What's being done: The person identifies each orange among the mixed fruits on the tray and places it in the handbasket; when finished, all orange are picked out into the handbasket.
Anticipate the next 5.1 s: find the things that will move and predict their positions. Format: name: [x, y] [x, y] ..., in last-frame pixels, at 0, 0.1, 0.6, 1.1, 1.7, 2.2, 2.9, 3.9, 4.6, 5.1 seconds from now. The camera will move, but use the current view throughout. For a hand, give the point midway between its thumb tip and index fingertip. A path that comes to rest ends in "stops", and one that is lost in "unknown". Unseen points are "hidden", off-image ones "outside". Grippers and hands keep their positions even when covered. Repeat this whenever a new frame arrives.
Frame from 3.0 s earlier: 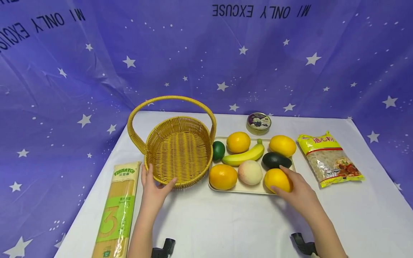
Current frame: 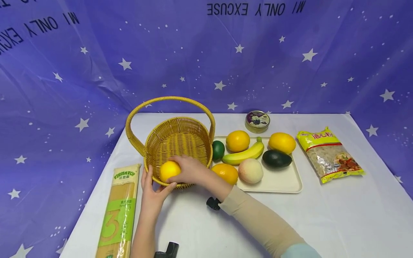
yellow-orange orange: [282, 143] [282, 143] [282, 143] [282, 143] [282, 143] [282, 143] [279, 142] [279, 136] [252, 135] [223, 140]
right hand: [166, 171] [167, 170] [180, 158] [237, 131] [300, 126] [292, 136] [280, 135] [281, 130] [253, 130] [223, 135]

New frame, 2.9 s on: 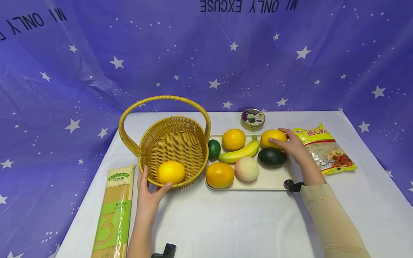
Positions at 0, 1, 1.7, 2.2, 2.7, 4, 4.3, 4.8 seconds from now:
yellow-orange orange: [274, 140] [275, 135] [247, 134] [218, 140] [190, 148] [164, 150] [161, 153] [161, 154]
right hand: [275, 133] [277, 128] [248, 128] [218, 134] [188, 142] [160, 146] [157, 148] [156, 150]

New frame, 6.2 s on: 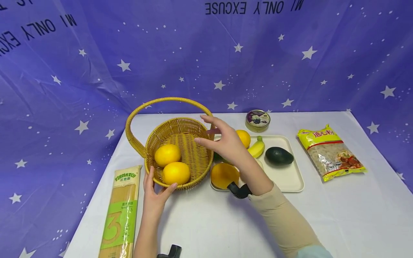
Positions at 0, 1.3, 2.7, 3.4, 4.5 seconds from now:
round orange: [243, 139] [243, 139] [237, 139] [233, 135] [188, 151]
right hand: [197, 127] [244, 129] [236, 133] [232, 129] [183, 145]

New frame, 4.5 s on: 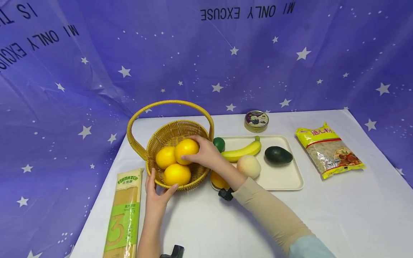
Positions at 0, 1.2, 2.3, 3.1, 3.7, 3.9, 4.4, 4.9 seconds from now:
deep-colored orange: [219, 180] [219, 180] [219, 180] [224, 174] [221, 173] [221, 173] [224, 168] [206, 161]
right hand: [183, 146] [183, 144] [222, 150] [220, 172] [216, 172] [216, 172] [221, 167] [202, 160]

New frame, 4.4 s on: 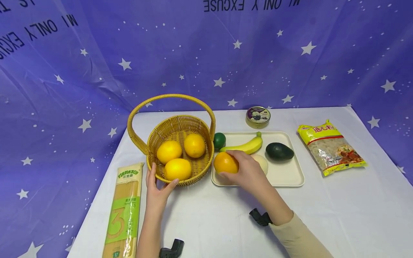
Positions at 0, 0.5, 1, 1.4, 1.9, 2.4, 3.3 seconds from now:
deep-colored orange: [226, 164] [207, 157] [192, 158] [191, 156] stops
right hand: [222, 163] [203, 156] [187, 158] [186, 155] [188, 154] stops

